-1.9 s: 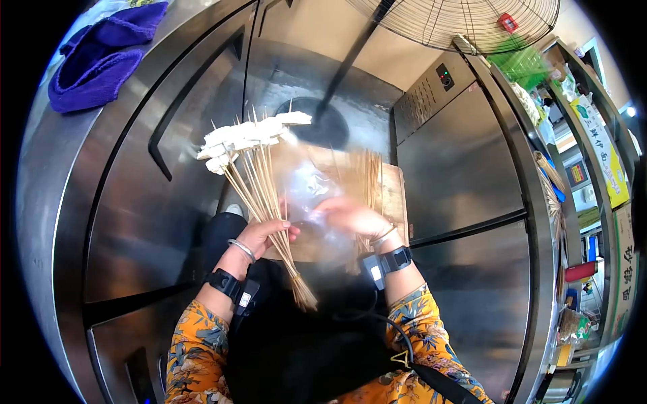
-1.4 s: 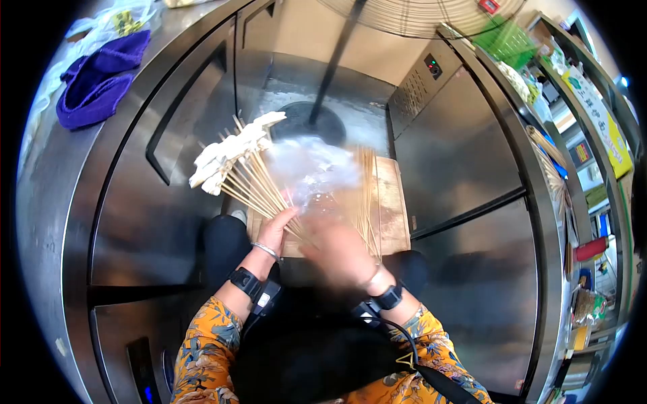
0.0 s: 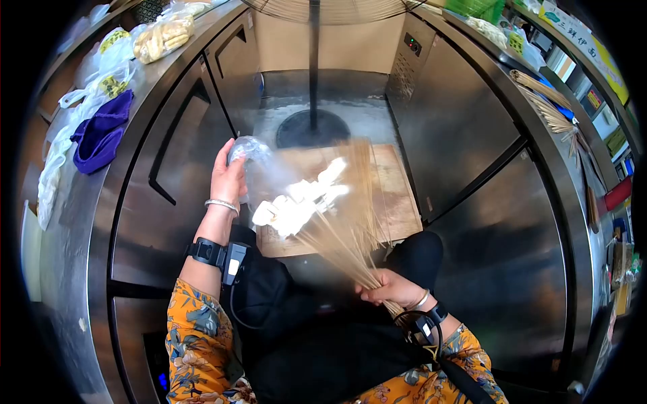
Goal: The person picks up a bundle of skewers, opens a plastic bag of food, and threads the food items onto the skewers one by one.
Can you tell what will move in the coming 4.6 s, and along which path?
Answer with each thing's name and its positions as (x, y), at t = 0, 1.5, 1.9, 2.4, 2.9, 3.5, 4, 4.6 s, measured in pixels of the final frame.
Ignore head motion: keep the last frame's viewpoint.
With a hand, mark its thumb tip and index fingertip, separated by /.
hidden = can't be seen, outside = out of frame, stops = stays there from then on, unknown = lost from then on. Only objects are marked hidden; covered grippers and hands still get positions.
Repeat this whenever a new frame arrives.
bundle of skewers with white food pieces: (326, 232) (323, 234) (325, 230) (319, 229) (323, 211) (324, 208) (299, 209) (289, 209)
clear plastic bag: (261, 167) (290, 211) (298, 202) (297, 208) (292, 189) (293, 190) (288, 181) (283, 181)
left hand: (245, 157)/(238, 143) (263, 202)/(272, 191) (278, 166)/(278, 162) (267, 208)/(257, 192) (258, 221)/(257, 215) (240, 211)/(249, 197) (300, 225)/(310, 229) (293, 237)/(300, 242)
right hand: (365, 298)/(360, 290) (368, 266)/(369, 262) (369, 264)/(369, 262) (370, 264)/(368, 252) (369, 256)/(369, 240) (359, 256)/(366, 241) (297, 254)/(305, 232) (321, 229)/(320, 227)

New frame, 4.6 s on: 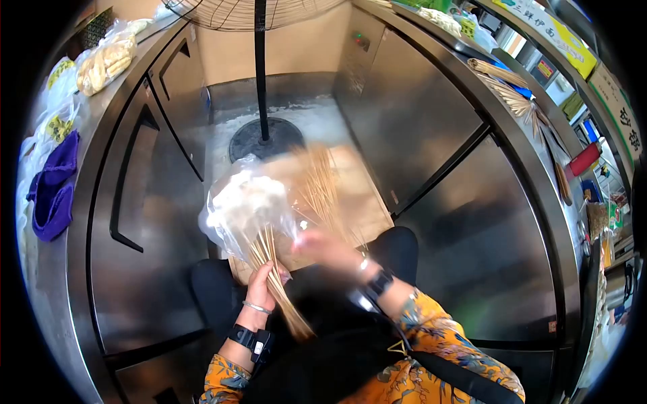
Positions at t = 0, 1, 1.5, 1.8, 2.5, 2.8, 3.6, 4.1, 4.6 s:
bundle of skewers with white food pieces: (260, 234) (275, 234) (282, 235) stops
clear plastic bag: (249, 207) (268, 207) (271, 209) (271, 208) (277, 210) (283, 207) (283, 206) (279, 207) (275, 204)
left hand: (269, 261)/(277, 265) (275, 264)/(271, 267) (274, 267)/(273, 254) (287, 277)/(284, 252) (254, 256)/(250, 249) (297, 259)/(297, 240) (283, 247)/(282, 243) (263, 235)/(268, 237) (257, 231)/(261, 239)
right hand: (297, 250)/(295, 247) (291, 284)/(294, 277) (303, 281)/(297, 269) (296, 275)/(291, 265) (333, 257)/(330, 258) (321, 264)/(318, 261) (274, 259)/(274, 256) (303, 238)/(301, 238) (278, 271)/(276, 279)

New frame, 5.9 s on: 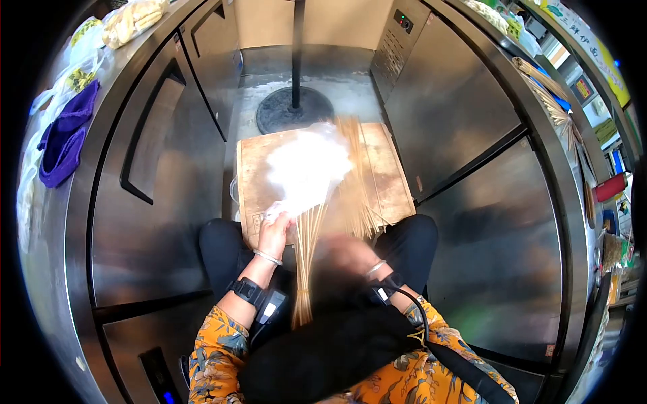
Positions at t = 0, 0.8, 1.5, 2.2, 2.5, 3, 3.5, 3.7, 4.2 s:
bundle of skewers with white food pieces: (308, 205) (308, 205) (299, 213) (295, 214) (295, 215) (291, 209) (295, 201) stops
left hand: (287, 208)/(292, 213) (287, 212)/(292, 210) (283, 234)/(289, 232) (315, 244)/(326, 244) (283, 234)/(283, 234) (307, 245)/(317, 228) (306, 218)/(300, 200) (307, 220)/(305, 194) (313, 229)/(316, 207)
right hand: (333, 244)/(328, 241) (295, 215)/(289, 206) (306, 197)/(307, 199) (305, 199)/(306, 202) (307, 199)/(308, 202) (317, 198)/(314, 199) (321, 209)/(319, 210) (311, 220)/(312, 215) (322, 217)/(322, 220)

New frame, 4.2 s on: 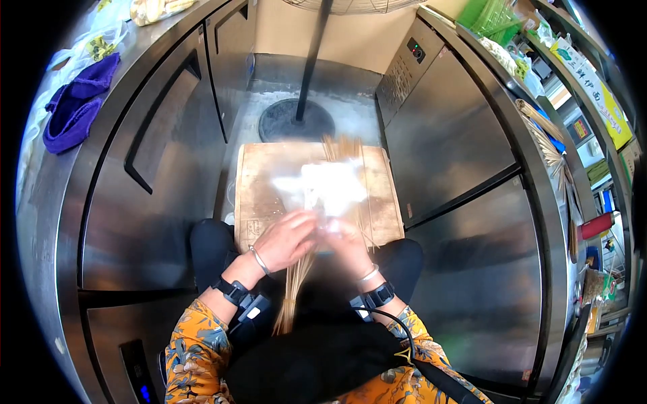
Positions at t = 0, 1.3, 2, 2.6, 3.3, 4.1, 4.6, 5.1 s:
left hand: (310, 242)/(315, 221) (324, 232)/(329, 211) (312, 229)/(321, 222) (308, 217)/(303, 216) (305, 225)/(301, 222) (309, 214)/(309, 228) (316, 227)/(321, 217) (306, 218)/(300, 217)
right hand: (320, 231)/(319, 234) (304, 242)/(303, 232) (313, 226)/(313, 214) (309, 211)/(309, 223) (309, 217)/(307, 215) (333, 206)/(328, 199) (312, 232)/(310, 224) (322, 222)/(319, 217)

